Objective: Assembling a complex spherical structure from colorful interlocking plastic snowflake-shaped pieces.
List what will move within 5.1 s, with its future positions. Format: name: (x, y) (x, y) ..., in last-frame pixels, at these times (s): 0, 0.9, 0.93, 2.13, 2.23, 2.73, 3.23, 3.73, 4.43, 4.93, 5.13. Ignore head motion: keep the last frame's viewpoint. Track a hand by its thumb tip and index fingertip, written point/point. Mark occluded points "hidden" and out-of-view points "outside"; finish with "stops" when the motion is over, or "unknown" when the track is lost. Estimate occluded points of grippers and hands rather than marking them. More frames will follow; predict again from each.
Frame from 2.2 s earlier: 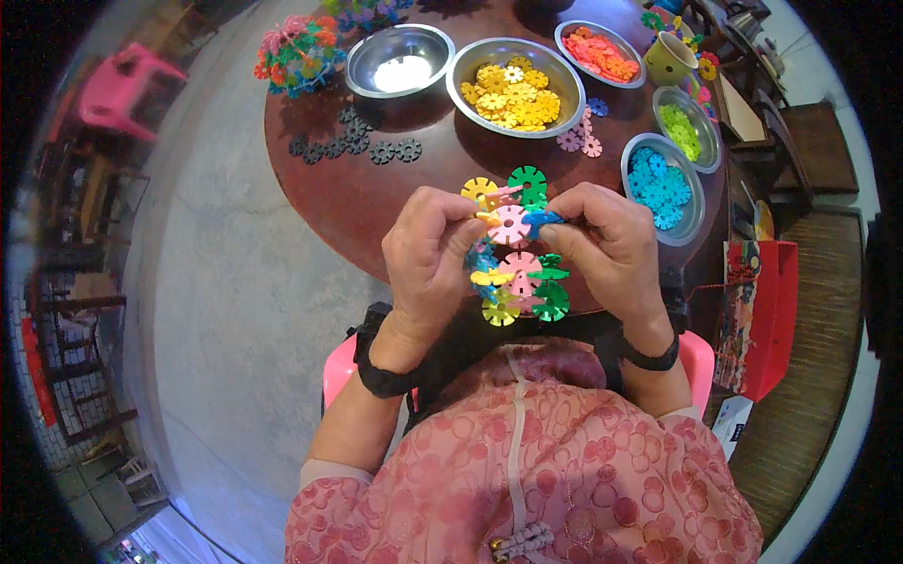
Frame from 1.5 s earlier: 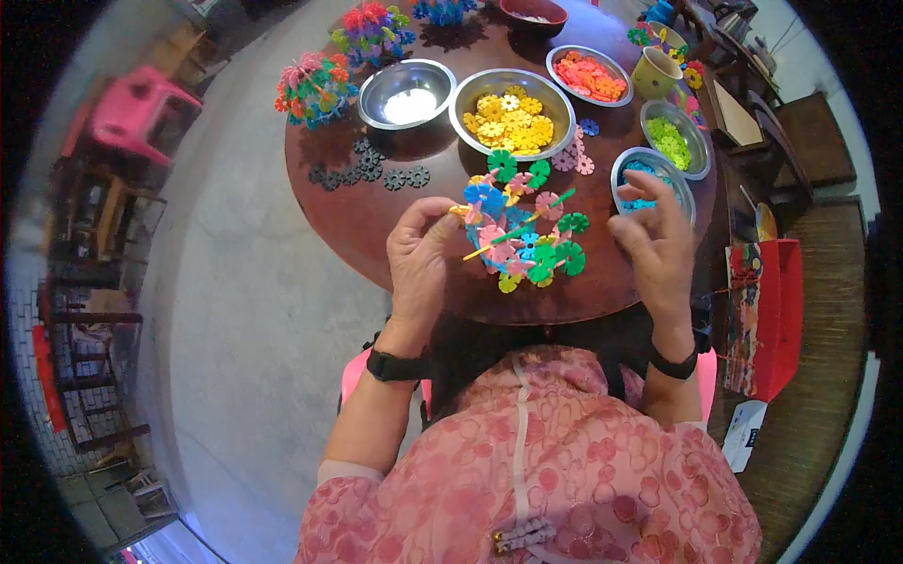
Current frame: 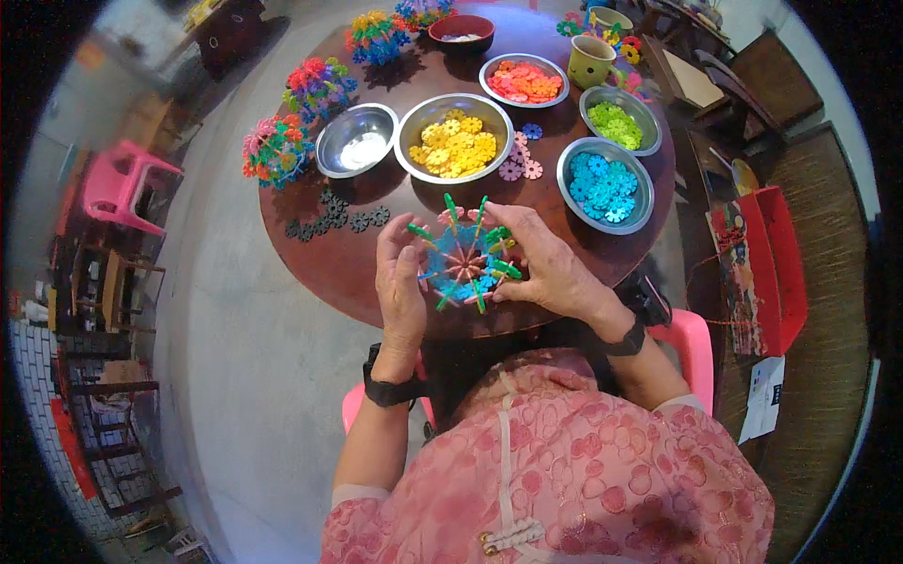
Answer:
multicolored snowflake-piece sphere framework: (464, 258) (465, 259) (463, 258) (439, 261) (438, 259) (435, 250) (437, 239) (444, 240) stops
left hand: (404, 239)/(409, 211) (404, 232)/(411, 207) (403, 230)/(411, 207) (357, 230)/(373, 219) (365, 229)/(380, 215) (355, 233)/(369, 215) (382, 227)/(382, 198) (409, 226)/(392, 194) (391, 236)/(381, 209) (379, 239)/(377, 213) (375, 243)/(377, 217)
right hand: (497, 287)/(491, 201) (492, 292)/(490, 203) (491, 293)/(491, 203) (488, 304)/(484, 220) (488, 297)/(485, 215) (497, 297)/(482, 226) (489, 286)/(472, 232) (488, 266)/(470, 226) (489, 155)/(469, 150) (478, 151)/(464, 144) (476, 151)/(468, 146)

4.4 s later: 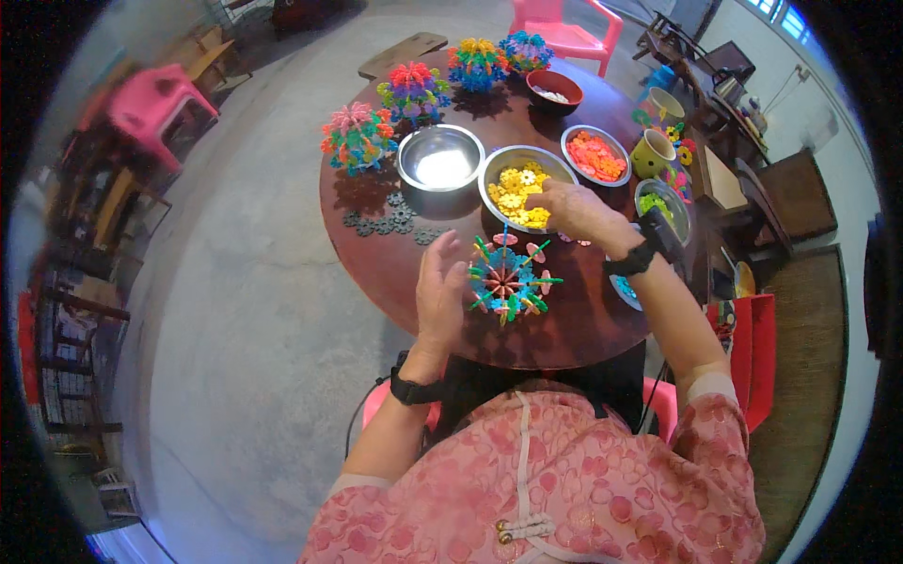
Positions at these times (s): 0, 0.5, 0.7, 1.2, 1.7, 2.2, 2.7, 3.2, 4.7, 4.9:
yellow snowflake piece: hidden hidden hidden (583, 188) (545, 203) (547, 189) (554, 183) (557, 191) (549, 251) (541, 256)
left hand: (459, 260)/(451, 232) (448, 259)/(447, 235) (443, 262)/(447, 238) (448, 254)/(457, 241) (465, 283)/(457, 257) (512, 308)/(505, 285) (512, 311)/(508, 264) (502, 292)/(484, 256) (502, 293)/(493, 280) (493, 289)/(488, 278)
right hand: (549, 212)/(533, 202) (537, 203)/(526, 193) (535, 203)/(528, 196) (591, 176)/(587, 174) (544, 206)/(540, 193) (548, 190)/(546, 176) (557, 182)/(558, 169) (564, 187)/(559, 171) (560, 254)/(550, 230) (552, 254)/(545, 240)

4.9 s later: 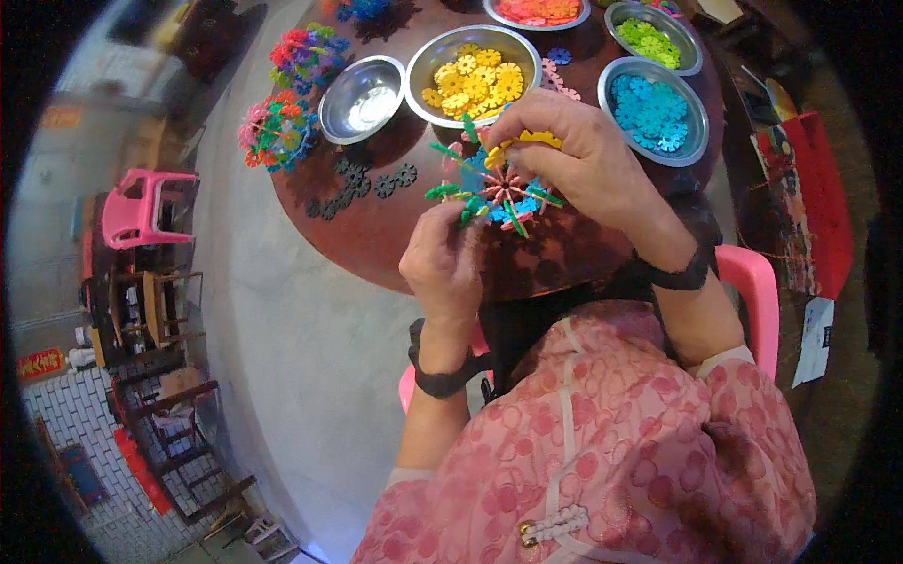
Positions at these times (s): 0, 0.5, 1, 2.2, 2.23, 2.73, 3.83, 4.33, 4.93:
multicolored snowflake-piece sphere framework: (497, 180) (493, 196) (494, 197) (500, 198) (500, 198) (504, 200) (514, 198) (530, 199) (514, 186)
yellow snowflake piece: (499, 152) (483, 173) (480, 189) (478, 179) (478, 179) (494, 193) (504, 206) (522, 206) (521, 190)
yellow snowflake piece: (539, 140) hidden hidden hidden hidden (516, 159) hidden (538, 141) (504, 151)
left hand: (477, 214)/(465, 203) (451, 205)/(445, 202) (454, 206)/(448, 204) (459, 207)/(453, 204) (460, 207)/(454, 204) (473, 211)/(463, 204) (495, 220)/(478, 207) (467, 213)/(461, 190) (465, 209)/(458, 203)
right hand: (512, 143)/(495, 130) (483, 155)/(479, 142) (484, 172)/(473, 163) (479, 162)/(470, 153) (479, 163)/(468, 154) (489, 171)/(480, 162) (504, 189)/(487, 170) (522, 165)/(493, 144) (510, 138)/(501, 131)

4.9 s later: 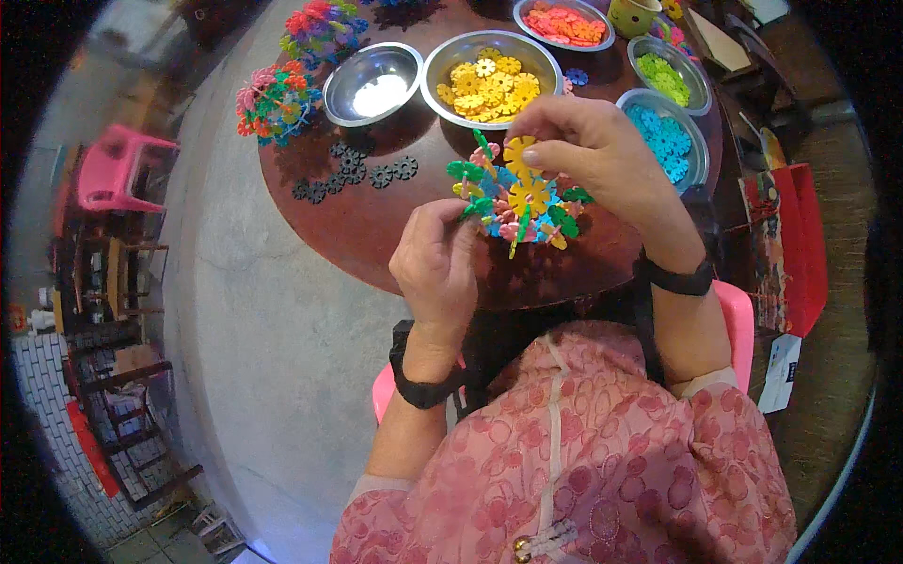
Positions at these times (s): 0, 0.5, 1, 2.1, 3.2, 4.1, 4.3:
multicolored snowflake-piece sphere framework: (519, 195) (512, 204) (512, 208) (512, 215) (505, 199) (503, 201) (495, 201)
yellow snowflake piece: (529, 199) (527, 198) (529, 208) (529, 225) (540, 201) (543, 190) hidden
yellow snowflake piece: (522, 157) (489, 174) (497, 197) (500, 215) (506, 214) (510, 206) (503, 196)
yellow snowflake piece: hidden hidden hidden hidden hidden (488, 137) (478, 178)
yellow snowflake piece: hidden hidden hidden hidden hidden (505, 114) (491, 148)
left hand: (469, 210)/(462, 203) (467, 208)/(462, 206) (460, 204)/(456, 203) (468, 218)/(462, 210) (457, 224)/(450, 210) (463, 214)/(453, 206) (449, 206)/(438, 199)
right hand: (531, 145)/(522, 136) (489, 153)/(482, 142) (496, 174)/(484, 167) (481, 182)/(480, 167) (530, 85)/(511, 65) (484, 123)/(473, 116) (472, 165)/(461, 151)

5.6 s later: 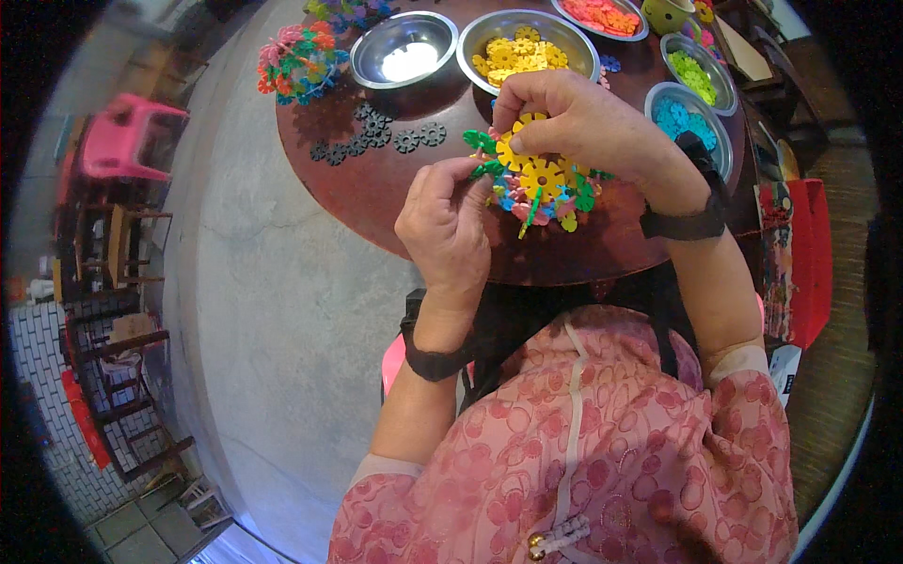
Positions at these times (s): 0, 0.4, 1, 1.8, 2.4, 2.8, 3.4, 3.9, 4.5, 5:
multicolored snowflake-piece sphere framework: (536, 180) (539, 182) (538, 190) (531, 183) (545, 184) (543, 186) (550, 188) (546, 194) (552, 196) (563, 187)
yellow snowflake piece: hidden hidden (577, 194) hidden hidden hidden hidden hidden hidden (607, 193)
yellow snowflake piece: (542, 178) (547, 179) (549, 199) (543, 187) (550, 190) (550, 193) (560, 194) (558, 203) (569, 207) (583, 214)
yellow snowflake piece: (514, 151) (520, 158) (528, 173) (518, 161) (527, 161) (523, 164) (527, 161) (522, 171) (528, 181) (547, 193)
yellow snowflake piece: (532, 123) (532, 127) (528, 137) hidden hidden hidden hidden hidden hidden (572, 164)
left hand: (486, 171)/(475, 163) (491, 172)/(480, 163) (500, 182)/(499, 167) (493, 182)/(494, 167) (497, 172)/(495, 159) (494, 174)/(492, 158) (498, 173)/(496, 164) (503, 180)/(498, 173) (478, 180)/(482, 157) (498, 180)/(497, 168)
right hand: (516, 142)/(504, 131) (521, 146)/(507, 134) (516, 154)/(506, 144) (532, 152)/(505, 142) (544, 146)/(509, 144) (538, 153)/(508, 141) (535, 157)/(518, 144) (531, 168)/(519, 155) (536, 177)/(507, 154) (566, 144)/(542, 132)

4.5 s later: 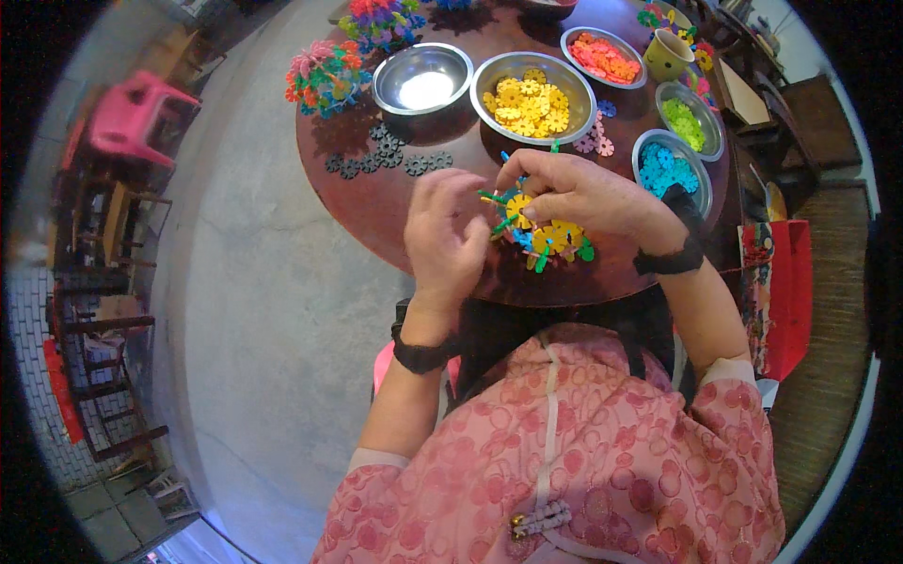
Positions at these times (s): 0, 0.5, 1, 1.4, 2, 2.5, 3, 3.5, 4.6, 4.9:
multicolored snowflake-piece sphere framework: (540, 226) (551, 219) (543, 216) (542, 220) (543, 219) (543, 221) (546, 228) (552, 231) (538, 194) (537, 192)
yellow snowflake piece: (555, 237) (567, 244) (570, 233) (568, 236) (570, 234) (569, 238) (573, 243) (581, 252) (583, 185) (582, 185)
yellow snowflake piece: (521, 211) (536, 223) (547, 222) (546, 224) (546, 225) (544, 228) (547, 233) (556, 243) (576, 208) (574, 208)
yellow snowflake piece: hidden (561, 200) (528, 186) (525, 202) (524, 194) (523, 201) (526, 206) (535, 222) (549, 215) (545, 213)
left hand: (478, 206)/(483, 186) (495, 208)/(495, 197) (507, 215)/(501, 206) (495, 208)/(490, 199) (496, 211)/(492, 200) (505, 215)/(498, 203) (508, 228)/(507, 213) (491, 209)/(484, 191) (512, 215)/(503, 210) (508, 213)/(500, 207)
right hand: (528, 208)/(505, 186) (557, 182)/(537, 170) (535, 172)/(526, 160) (537, 184)/(526, 167) (529, 177)/(524, 167) (528, 183)/(526, 169) (534, 196)/(524, 178) (542, 215)/(531, 193) (540, 107)/(529, 91) (553, 81)/(545, 75)

